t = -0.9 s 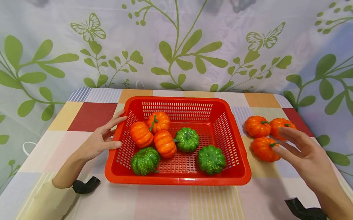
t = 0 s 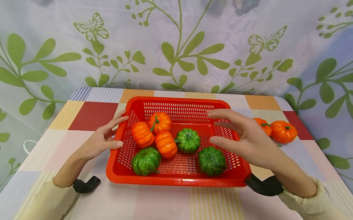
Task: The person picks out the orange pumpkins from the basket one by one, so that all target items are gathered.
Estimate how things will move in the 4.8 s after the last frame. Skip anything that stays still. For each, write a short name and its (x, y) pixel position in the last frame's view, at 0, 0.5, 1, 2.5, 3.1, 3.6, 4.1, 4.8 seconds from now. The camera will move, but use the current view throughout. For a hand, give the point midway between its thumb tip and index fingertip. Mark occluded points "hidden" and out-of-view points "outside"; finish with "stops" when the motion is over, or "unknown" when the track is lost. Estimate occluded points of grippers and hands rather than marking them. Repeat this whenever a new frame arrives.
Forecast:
small orange pumpkin: (166, 145) (166, 145) (166, 145) (167, 141) (166, 140) (167, 141) (172, 134) (199, 129)
right hand: (212, 129) (178, 129) (166, 136) (168, 138) (169, 133) (170, 133) (172, 129) (199, 125)

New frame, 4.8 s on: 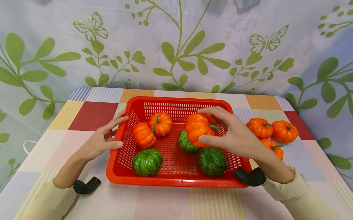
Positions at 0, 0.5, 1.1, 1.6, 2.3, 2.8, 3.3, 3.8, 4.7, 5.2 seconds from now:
small orange pumpkin: (200, 130) (213, 132) (236, 133) (260, 136) (291, 135) (301, 141) (301, 150) (297, 153) stops
right hand: (200, 125) (214, 130) (240, 131) (264, 133) (300, 133) (311, 138) (310, 148) (303, 150) unknown

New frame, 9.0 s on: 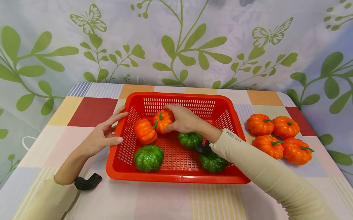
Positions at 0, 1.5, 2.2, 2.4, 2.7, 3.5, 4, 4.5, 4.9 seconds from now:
small orange pumpkin: (164, 122) (194, 125) (212, 132) (219, 134) (240, 140) (280, 162) (288, 176) (286, 179) (284, 178)
right hand: (166, 119) (199, 119) (214, 129) (221, 131) (241, 136) (284, 159) (290, 174) (288, 176) (287, 174)

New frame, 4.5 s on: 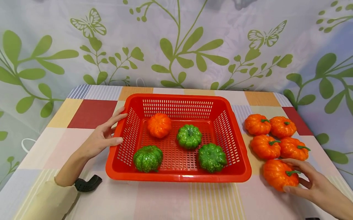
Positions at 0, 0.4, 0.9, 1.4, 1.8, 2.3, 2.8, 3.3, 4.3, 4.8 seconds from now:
small orange pumpkin: (281, 175) (279, 174) (283, 167) stops
right hand: (286, 175) (284, 173) (289, 163) (251, 141) (210, 129) (177, 124) (166, 120) (161, 122) (162, 121) (161, 118)

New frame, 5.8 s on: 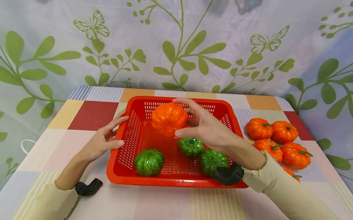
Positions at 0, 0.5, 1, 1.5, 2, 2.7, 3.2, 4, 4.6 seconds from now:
small orange pumpkin: (169, 120) (177, 123) (186, 131) (202, 135) (216, 137) (233, 145) (241, 144) (293, 160) (311, 171)
right hand: (175, 117) (183, 120) (193, 122) (209, 126) (222, 133) (236, 142) (245, 143) (299, 157) (318, 169)

